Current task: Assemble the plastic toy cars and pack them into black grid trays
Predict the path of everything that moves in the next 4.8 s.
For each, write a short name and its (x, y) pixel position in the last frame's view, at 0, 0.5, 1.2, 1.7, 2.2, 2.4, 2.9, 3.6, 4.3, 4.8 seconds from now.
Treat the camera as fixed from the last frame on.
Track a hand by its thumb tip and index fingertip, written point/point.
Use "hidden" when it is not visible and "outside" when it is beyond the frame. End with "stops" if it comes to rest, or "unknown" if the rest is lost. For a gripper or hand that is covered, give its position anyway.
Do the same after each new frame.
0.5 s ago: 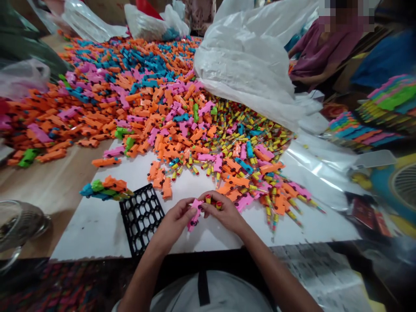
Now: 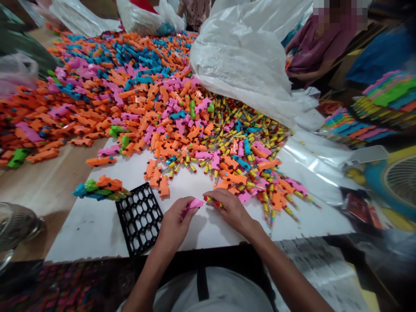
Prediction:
pink toy car: (194, 205) (194, 208) (192, 179) stops
orange toy car: (164, 186) (164, 186) (165, 187) (177, 188) (194, 199) (195, 202) (194, 203) (201, 202) hidden hidden
orange toy car: (150, 170) (150, 170) (150, 170) (150, 170) (150, 170) (150, 170) (150, 170) (150, 170) (155, 180) (165, 180)
bunch of yellow pen inserts: (213, 202) (211, 210) (206, 205) (202, 201) (209, 201) (210, 203) (209, 205) (218, 207) (195, 184) (181, 169)
left hand: (197, 207)/(197, 202) (195, 209)/(197, 207) (172, 191)/(170, 183) (172, 194)/(178, 184) (193, 204)/(193, 194) (194, 206)/(195, 199) (194, 209)/(194, 200) (189, 203)/(187, 195) (156, 182)/(154, 175) (167, 184)/(164, 176)
right hand: (210, 203)/(203, 198) (207, 208)/(201, 205) (250, 179)/(247, 171) (204, 205)/(193, 199) (206, 203)/(200, 197) (209, 204)/(200, 199) (212, 203)/(200, 198) (220, 203)/(217, 201) (177, 174)/(172, 173) (182, 174)/(179, 170)

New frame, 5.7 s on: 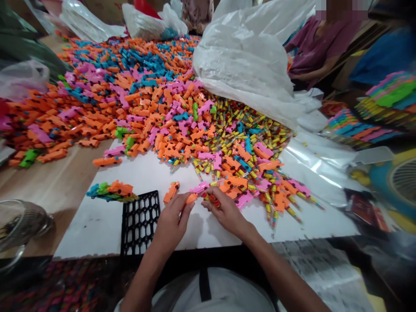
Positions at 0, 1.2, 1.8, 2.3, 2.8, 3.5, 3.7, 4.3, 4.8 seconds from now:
orange toy car: (191, 198) (197, 211) (201, 223) (201, 226) (209, 194) hidden hidden hidden hidden
orange toy car: (172, 192) (172, 192) (172, 192) (172, 192) (172, 192) (172, 190) (172, 189) (171, 188) (189, 200)
bunch of yellow pen inserts: (211, 200) (211, 215) (215, 226) (216, 229) (227, 200) (188, 168) (191, 174) (203, 191) (207, 199)
left hand: (192, 205)/(195, 196) (196, 210)/(198, 211) (201, 215)/(199, 227) (202, 217)/(197, 228) (197, 198)/(197, 191) (227, 201)/(226, 188) (223, 199)/(220, 183) (180, 191)/(181, 186) (192, 204)/(195, 200)
right hand: (202, 202)/(201, 197) (211, 208)/(204, 211) (205, 225)/(212, 222) (205, 230)/(215, 227) (224, 196)/(225, 194) (187, 168)/(189, 165) (178, 160)/(180, 153) (195, 196)/(196, 190) (204, 199)/(199, 198)

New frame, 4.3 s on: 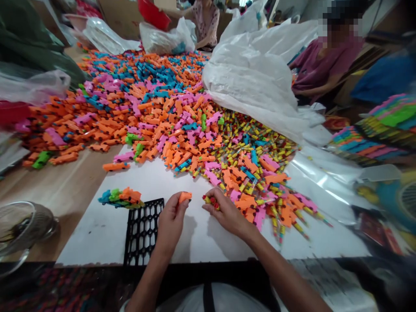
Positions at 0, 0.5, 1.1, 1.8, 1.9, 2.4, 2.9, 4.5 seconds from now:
orange toy car: (185, 198) (198, 212) (202, 225) hidden hidden hidden hidden hidden
blue toy car: (184, 165) (184, 165) (184, 165) (184, 165) (184, 168) (199, 196) (198, 209) (199, 226)
bunch of yellow pen inserts: (211, 201) (214, 210) hidden hidden hidden (213, 194) (212, 207) hidden
left hand: (188, 200)/(188, 195) (199, 214)/(202, 210) (202, 223)/(204, 227) (186, 168)/(183, 166) (186, 173)/(183, 172) (196, 198)/(195, 194) (198, 210)/(198, 206) (194, 219)/(196, 221)
right hand: (203, 206)/(203, 200) (211, 210)/(206, 208) (207, 228)/(214, 228) (237, 187)/(235, 179) (224, 192)/(221, 184) (202, 191)/(200, 192) (208, 212)/(204, 207) (200, 229)/(205, 224)

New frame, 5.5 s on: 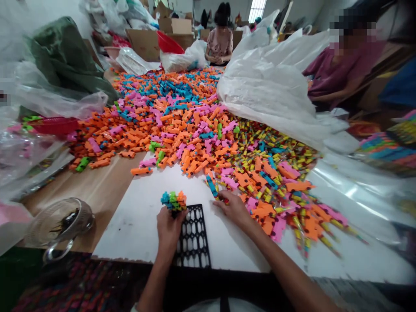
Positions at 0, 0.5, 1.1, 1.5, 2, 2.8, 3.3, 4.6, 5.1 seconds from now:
black grid tray: (191, 237) (211, 236) (212, 232) (213, 234) (212, 230) (213, 231) (215, 231) (216, 230) (222, 224)
blue toy car: (212, 186) (205, 187) (206, 189) (199, 195) (199, 195) hidden hidden hidden hidden
row of colorful toy car pens: (174, 201) (187, 201) (185, 206) (181, 201) (185, 200) hidden hidden hidden hidden
orange toy car pen: hidden hidden hidden hidden hidden hidden hidden (226, 204) (195, 224)
pink toy car pen: hidden hidden hidden hidden (229, 181) (229, 181) hidden (210, 185) (210, 186)
left hand: (184, 208)/(180, 209) (193, 208)/(191, 211) (191, 210)/(190, 210) (192, 205)/(190, 209) (171, 203)/(170, 194) (208, 188)/(209, 176) (210, 189)/(212, 183) (211, 190)/(209, 176) (210, 189)/(209, 177)
right hand: (215, 201)/(218, 203) (201, 200)/(204, 202) (200, 200)/(203, 204) (200, 200)/(203, 197) (249, 185)/(252, 187) (202, 201)/(204, 201) (233, 187)/(232, 185) (213, 216)/(214, 215) (195, 230)/(195, 226)

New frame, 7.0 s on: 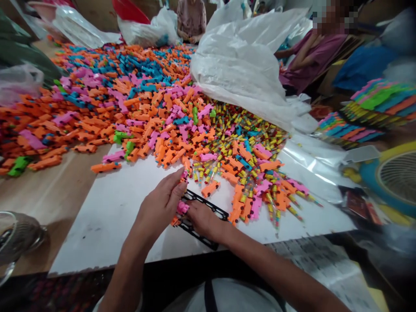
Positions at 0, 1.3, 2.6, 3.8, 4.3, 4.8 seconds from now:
pink toy car pen: (185, 176) hidden hidden hidden (182, 175) (175, 183)
blue toy car pen: (244, 153) (244, 153) (195, 197) hidden hidden hidden
left hand: (185, 185)/(183, 170) (192, 186)/(185, 167) (193, 186)/(187, 168) (194, 187)/(190, 166) (189, 190)/(190, 177) (181, 187)/(174, 167)
right hand: (186, 217)/(180, 216) (188, 211)/(181, 207) (193, 204)/(190, 203) (194, 199)/(194, 202) (207, 172)/(201, 170) (252, 156)/(254, 154)

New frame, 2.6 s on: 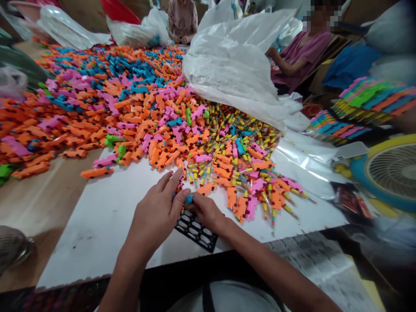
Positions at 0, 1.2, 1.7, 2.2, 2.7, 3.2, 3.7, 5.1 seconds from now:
black grid tray: (195, 225) (197, 226) (197, 224) (192, 224) (195, 222) (196, 221) (198, 220) (199, 209)
pink toy car pen: hidden hidden (175, 179) (168, 187) (172, 184) hidden hidden hidden
blue toy car pen: (240, 147) (240, 147) (240, 147) (240, 147) (190, 185) (199, 176) (188, 190) hidden
left hand: (186, 189)/(181, 170) (187, 190)/(183, 169) (182, 193)/(183, 180) (174, 191)/(167, 171) (183, 188)/(176, 167) (183, 188)/(178, 168) (190, 191)/(192, 173) (191, 188)/(187, 168)
right hand: (189, 207)/(186, 206) (189, 202)/(189, 205) (202, 173)/(196, 171) (246, 156)/(248, 154) (209, 183)/(207, 181) (195, 194)/(195, 187) (185, 197)/(182, 198) (218, 189)/(215, 188)

